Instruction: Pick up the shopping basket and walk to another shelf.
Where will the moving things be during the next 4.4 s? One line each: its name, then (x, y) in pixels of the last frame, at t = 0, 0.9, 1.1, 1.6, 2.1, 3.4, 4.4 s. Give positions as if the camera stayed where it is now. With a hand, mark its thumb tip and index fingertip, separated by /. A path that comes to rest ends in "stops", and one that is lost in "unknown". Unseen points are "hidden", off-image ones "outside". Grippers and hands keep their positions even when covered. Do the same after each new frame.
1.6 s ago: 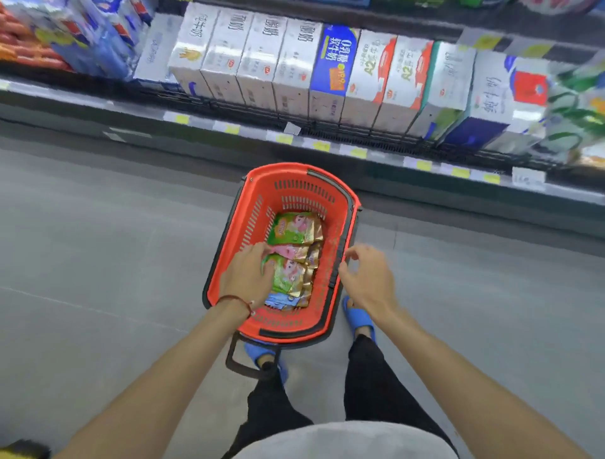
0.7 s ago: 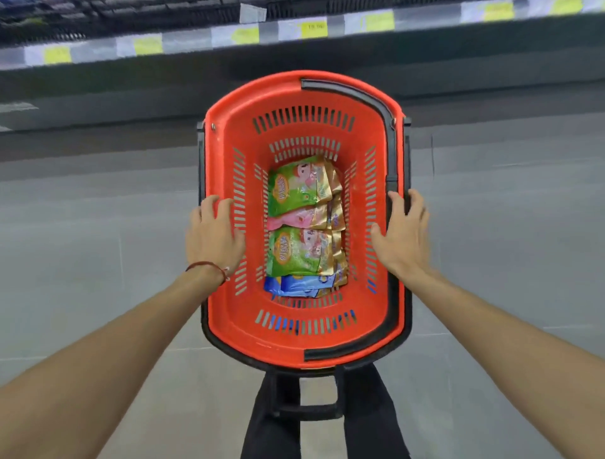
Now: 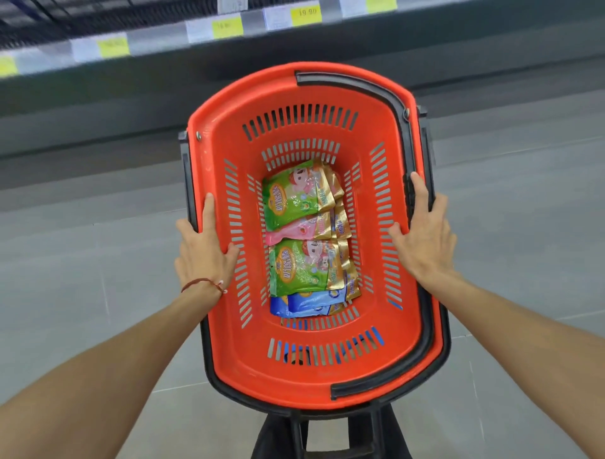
red shopping basket: (312, 238) outside outside hidden hidden hidden outside
left hand: (234, 243)/(208, 195) (529, 239)/(581, 29) unknown
right hand: (396, 225)/(416, 175) outside unknown

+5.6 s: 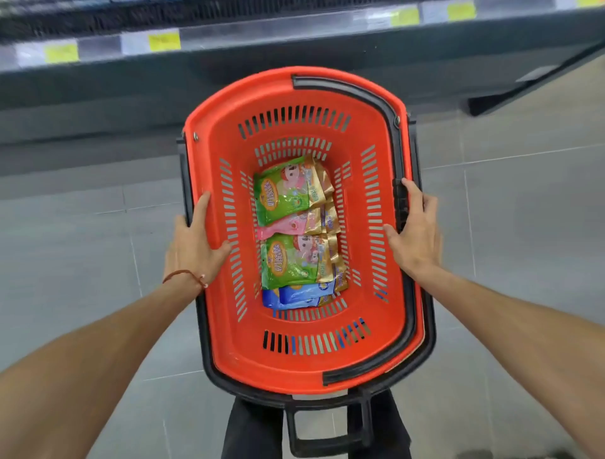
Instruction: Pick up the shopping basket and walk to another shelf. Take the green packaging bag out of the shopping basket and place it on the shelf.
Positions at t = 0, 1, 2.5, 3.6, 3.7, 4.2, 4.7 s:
green cheese stick pouch: (289, 189) (289, 189) (289, 189) (283, 190) (283, 189) (288, 191) (307, 194)
left hand: (229, 240)/(206, 189) (283, 313)/(244, 270) outside (309, 253)/(301, 270) (303, 251)/(295, 278) (300, 245)/(291, 259) (310, 250)/(295, 265)
right hand: (387, 225)/(406, 180) (410, 248)/(411, 209) outside (293, 178)/(287, 175) (290, 177)/(281, 168) (296, 189)/(284, 163) (317, 202)/(306, 179)

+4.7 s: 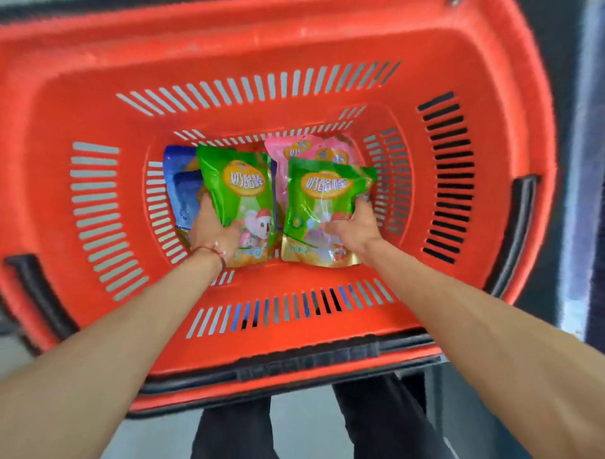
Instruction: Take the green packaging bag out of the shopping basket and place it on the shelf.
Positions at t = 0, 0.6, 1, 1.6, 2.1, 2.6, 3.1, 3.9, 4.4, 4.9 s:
green cheese stick pouch: (240, 203) (356, 327) hidden hidden outside hidden hidden hidden hidden hidden
green cheese stick pouch: (324, 210) (604, 350) hidden hidden outside hidden hidden hidden hidden hidden
left hand: (245, 217)/(222, 194) (284, 343)/(281, 219) unknown
right hand: (313, 225)/(341, 208) (556, 417)/(602, 362) unknown

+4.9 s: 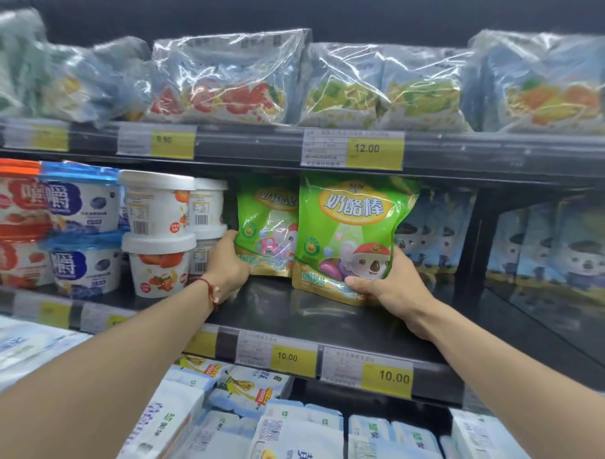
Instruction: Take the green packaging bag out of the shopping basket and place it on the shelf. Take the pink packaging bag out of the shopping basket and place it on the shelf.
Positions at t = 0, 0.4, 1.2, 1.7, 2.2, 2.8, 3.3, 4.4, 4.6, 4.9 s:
green cheese stick pouch: (268, 225) (237, 222) (230, 209) hidden hidden hidden hidden hidden hidden hidden
green cheese stick pouch: (350, 238) (296, 235) (282, 232) (267, 225) (267, 226) (264, 233) stops
left hand: (255, 271)/(248, 240) (234, 274)/(243, 244) (244, 267)/(245, 241) (228, 286)/(229, 256) (233, 286)/(235, 251) (151, 375)/(168, 332) unknown
right hand: (346, 284)/(361, 252) (296, 282)/(315, 250) (288, 281)/(297, 254) (261, 268)/(296, 252) (270, 271)/(310, 258) (240, 364)/(236, 353) unknown

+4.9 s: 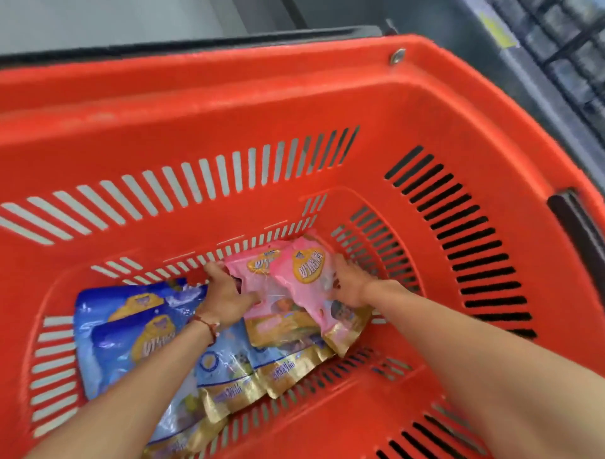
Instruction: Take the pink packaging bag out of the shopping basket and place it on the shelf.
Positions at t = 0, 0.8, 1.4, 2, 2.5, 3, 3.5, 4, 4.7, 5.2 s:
pink cheese stick pouch: (268, 295) (275, 299) (329, 255) hidden hidden hidden hidden hidden hidden hidden
pink cheese stick pouch: (317, 289) (337, 295) (498, 267) hidden hidden hidden hidden hidden hidden hidden
left hand: (264, 294)/(227, 266) (286, 303)/(271, 275) (299, 250)/(285, 194) unknown
right hand: (326, 293)/(336, 254) (351, 305)/(347, 290) (474, 265)/(521, 249) unknown

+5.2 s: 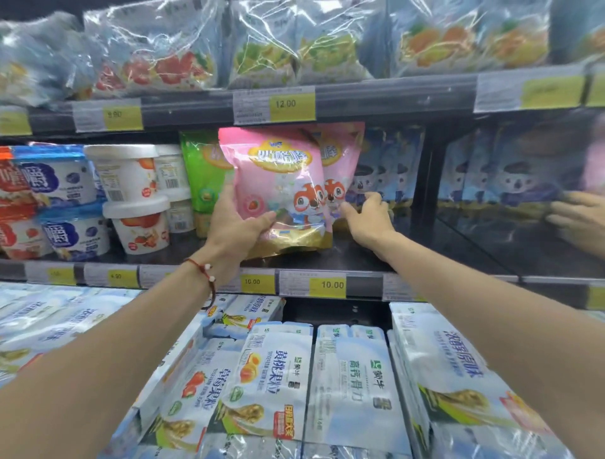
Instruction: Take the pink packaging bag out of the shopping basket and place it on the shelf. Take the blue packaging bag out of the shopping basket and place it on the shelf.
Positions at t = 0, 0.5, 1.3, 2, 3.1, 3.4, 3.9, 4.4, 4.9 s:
pink cheese stick pouch: (279, 191) (315, 180) (311, 184) (311, 184) hidden hidden hidden hidden hidden
left hand: (280, 218)/(254, 183) (306, 208)/(292, 187) (279, 223)/(263, 200) outside unknown
right hand: (344, 202)/(366, 198) (357, 214)/(347, 204) (352, 212)/(360, 197) outside outside outside outside outside outside

